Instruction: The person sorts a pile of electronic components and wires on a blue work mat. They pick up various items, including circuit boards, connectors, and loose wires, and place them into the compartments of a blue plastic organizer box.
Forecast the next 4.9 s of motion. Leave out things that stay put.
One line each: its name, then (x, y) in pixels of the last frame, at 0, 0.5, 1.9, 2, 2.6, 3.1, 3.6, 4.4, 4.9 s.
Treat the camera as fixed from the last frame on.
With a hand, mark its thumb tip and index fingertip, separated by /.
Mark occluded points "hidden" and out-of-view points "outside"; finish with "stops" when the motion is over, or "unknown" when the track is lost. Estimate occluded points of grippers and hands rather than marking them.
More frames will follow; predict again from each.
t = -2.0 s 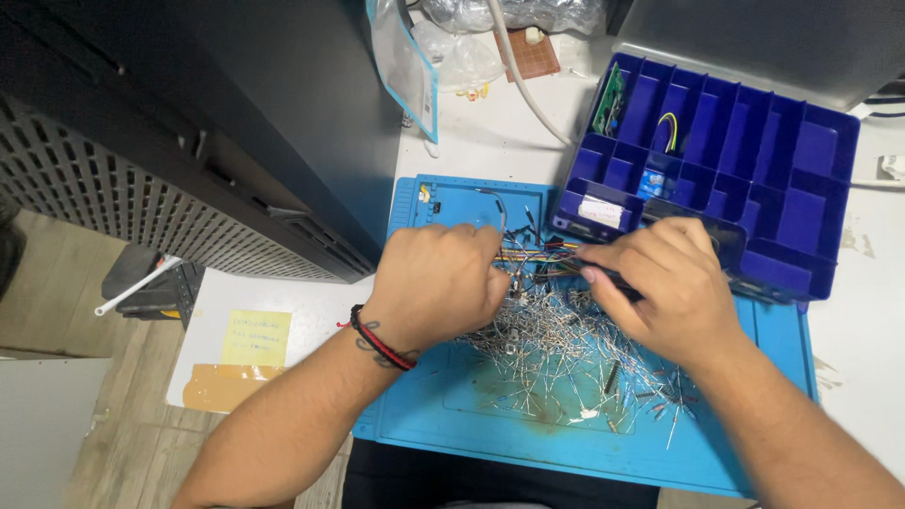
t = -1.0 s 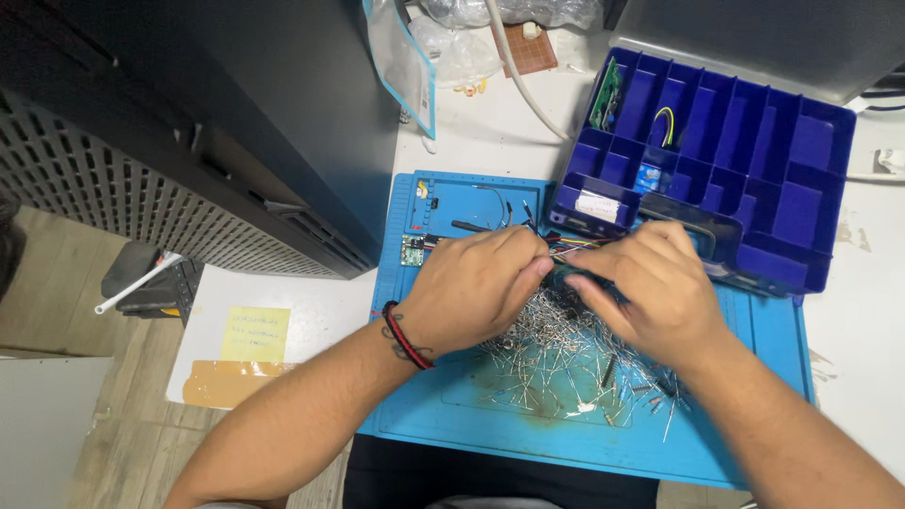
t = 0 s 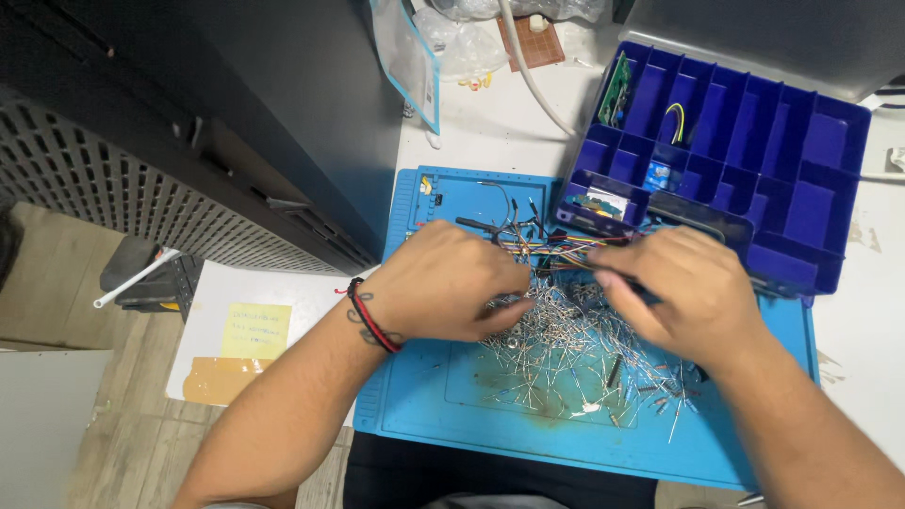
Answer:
bunch of small black components: (502, 301) hidden (526, 290) (526, 291) (525, 284) (522, 285) (522, 288) hidden hidden
left hand: (525, 304)/(490, 293) (493, 271)/(494, 278) (569, 292)/(578, 277) (568, 288)/(577, 277) (562, 278)/(571, 270) (576, 289)/(577, 274) (573, 290)/(583, 282) (573, 288)/(583, 283) (569, 281)/(581, 276)
right hand: (597, 272)/(593, 258) (547, 354)/(538, 305) (590, 287)/(593, 257) (584, 285)/(591, 262) (573, 284)/(582, 265) (582, 283)/(578, 278) (584, 283)/(579, 271) (590, 279)/(583, 278) (586, 288)/(589, 278)

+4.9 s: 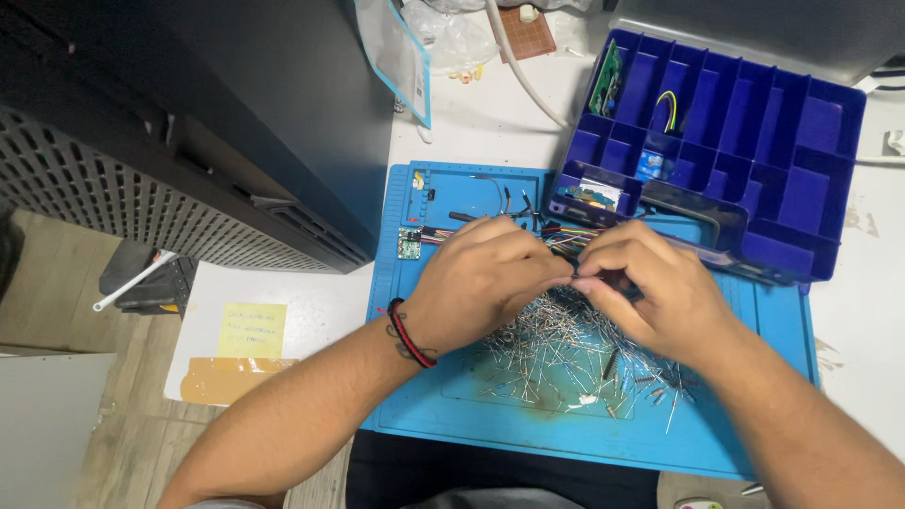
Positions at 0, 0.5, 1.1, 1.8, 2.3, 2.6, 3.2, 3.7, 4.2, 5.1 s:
small component with wire leads: (574, 276) (578, 280) (571, 265) (576, 277) (578, 279) (576, 278) (577, 283) (578, 276) (601, 239) (820, 118)
left hand: (560, 273)/(572, 269) (561, 276)/(569, 274) (556, 263)/(563, 257) (569, 279)/(575, 273) (568, 281)/(580, 276) (563, 280)/(574, 282) (570, 286)/(576, 287) (567, 285)/(581, 279) (553, 249)/(569, 246) (554, 248)/(552, 244)
right hand: (578, 280)/(581, 271) (580, 283)/(584, 276) (578, 278)/(583, 262) (582, 279)/(587, 274) (584, 281)/(585, 274) (582, 279)/(585, 273) (581, 282)/(581, 278) (583, 276)/(584, 274) (620, 236)/(620, 238) (830, 124)/(834, 110)

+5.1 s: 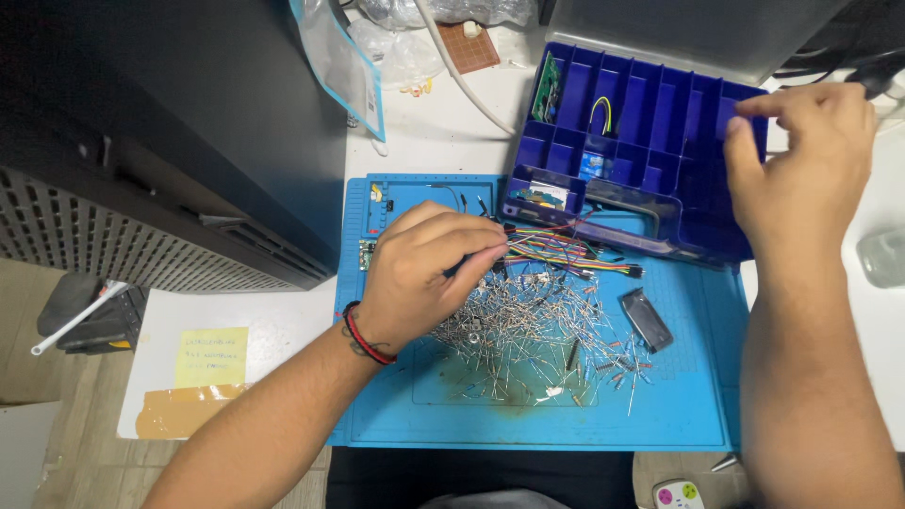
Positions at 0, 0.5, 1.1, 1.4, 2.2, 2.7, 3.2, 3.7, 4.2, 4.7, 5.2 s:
small component with wire leads: (733, 113) (705, 109) (678, 104) (666, 102) hidden hidden hidden hidden hidden hidden hidden
small component with wire leads: hidden hidden hidden hidden hidden (515, 294) (529, 270) stops
bunch of small black components: (455, 269) (450, 265) (450, 268) (450, 264) (462, 281) (474, 290) (474, 281) (470, 282) (469, 288) hidden hidden
left hand: (506, 247)/(503, 244) (498, 245)/(496, 244) (499, 250)/(495, 241) (494, 243)/(492, 236) (476, 258)/(492, 256) (504, 284)/(503, 274) (515, 272)/(525, 264) stops
right hand: (741, 118)/(742, 105) (697, 118)/(717, 106) (701, 105)/(717, 116) (676, 106)/(682, 113) (519, 332)/(527, 309) (522, 295)/(524, 296) (540, 273)/(540, 271) (527, 286)/(531, 274) (537, 274)/(533, 276) (549, 264)/(548, 270) (537, 272)/(533, 269)

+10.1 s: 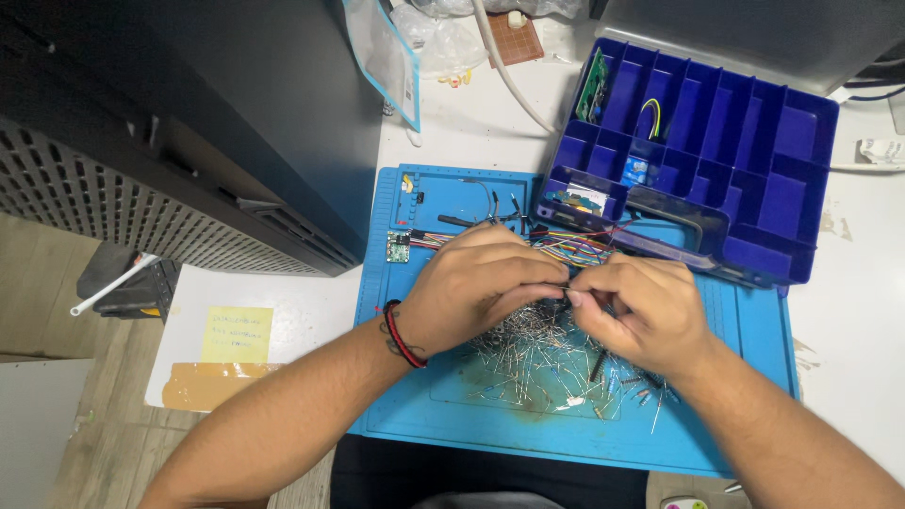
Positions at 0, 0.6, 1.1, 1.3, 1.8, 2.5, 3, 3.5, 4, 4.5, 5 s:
small component with wire leads: (566, 287) (566, 282) (567, 273) (635, 203) (664, 180) (706, 146) stops
small component with wire leads: hidden hidden hidden hidden hidden hidden hidden (544, 314) (558, 281) stops
bunch of small black components: hidden hidden hidden (495, 275) (499, 262) hidden hidden hidden (514, 287) stops
left hand: (558, 291)/(570, 279) (556, 285)/(567, 282) (554, 277)/(571, 270) (550, 271)/(552, 240) (530, 251)/(531, 244) (484, 300)/(475, 295) (515, 317)/(504, 311) (522, 313)/(509, 310) (552, 301)/(549, 268) (557, 286)/(568, 273) (550, 284)/(560, 276)
right hand: (571, 288)/(571, 287) (570, 280)/(569, 276) (573, 274)/(569, 270) (643, 205)/(645, 202) (733, 131)/(745, 129) (562, 337)/(536, 311) (552, 343)/(550, 322) (552, 317)/(550, 311) (566, 284)/(565, 272) (565, 280)/(570, 271) (571, 275)/(572, 272)

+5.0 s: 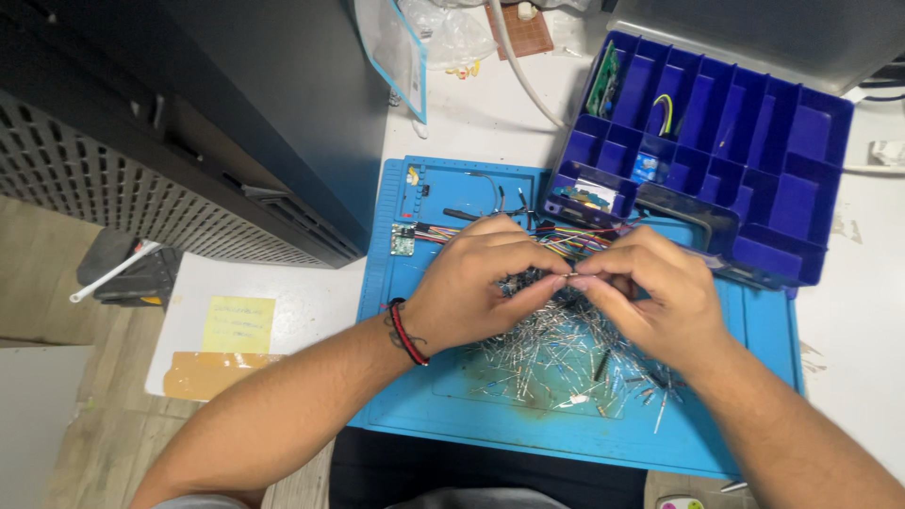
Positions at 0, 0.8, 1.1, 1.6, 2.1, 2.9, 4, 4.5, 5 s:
small component with wire leads: (571, 274) (578, 283) (577, 283) (574, 284) (569, 298) (570, 302) (574, 293) (574, 293) (574, 278)
left hand: (559, 280)/(570, 273) (569, 285)/(579, 275) (567, 287)/(573, 281) (554, 288)/(551, 289) (557, 299)/(556, 303) (553, 304)/(552, 308) (564, 295)/(562, 296) (564, 292)/(558, 290) (567, 282)/(575, 275)
right hand: (580, 272)/(581, 269) (577, 281)/(580, 279) (583, 275)/(585, 278) (594, 277)/(592, 277) (579, 290)/(577, 292) (581, 294)/(577, 297) (581, 291)/(575, 296) (583, 288)/(575, 294) (577, 298)/(588, 244)

